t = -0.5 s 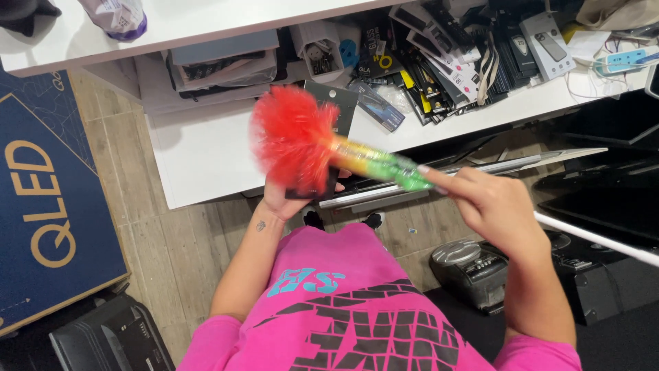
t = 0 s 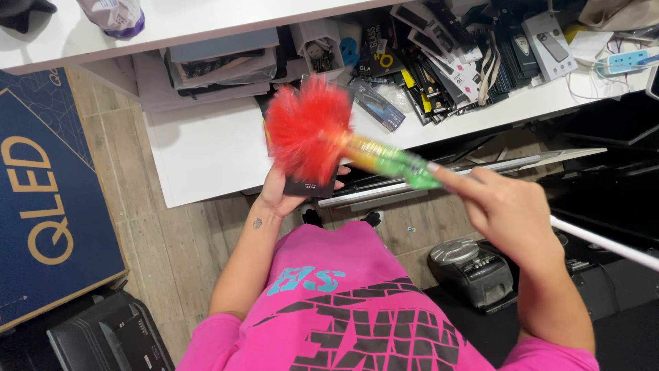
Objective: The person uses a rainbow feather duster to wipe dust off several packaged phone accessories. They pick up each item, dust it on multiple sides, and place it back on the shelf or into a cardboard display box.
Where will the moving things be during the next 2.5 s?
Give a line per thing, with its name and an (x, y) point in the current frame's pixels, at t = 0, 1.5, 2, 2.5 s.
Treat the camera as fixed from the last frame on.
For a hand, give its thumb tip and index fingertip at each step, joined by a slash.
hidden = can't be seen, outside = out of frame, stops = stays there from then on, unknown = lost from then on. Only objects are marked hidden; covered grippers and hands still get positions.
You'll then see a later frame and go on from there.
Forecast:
rainbow feather duster: (407, 168) (392, 195) (373, 201) (369, 196)
black film glass screen protector package: (317, 137) (266, 110) (270, 107) (282, 114)
left hand: (289, 141)/(333, 138) (258, 125)/(300, 112) (256, 131)/(302, 113) (262, 135)/(294, 117)
right hand: (473, 189)/(440, 162) (423, 234)/(404, 214) (415, 233)/(394, 215) (417, 212)/(395, 192)

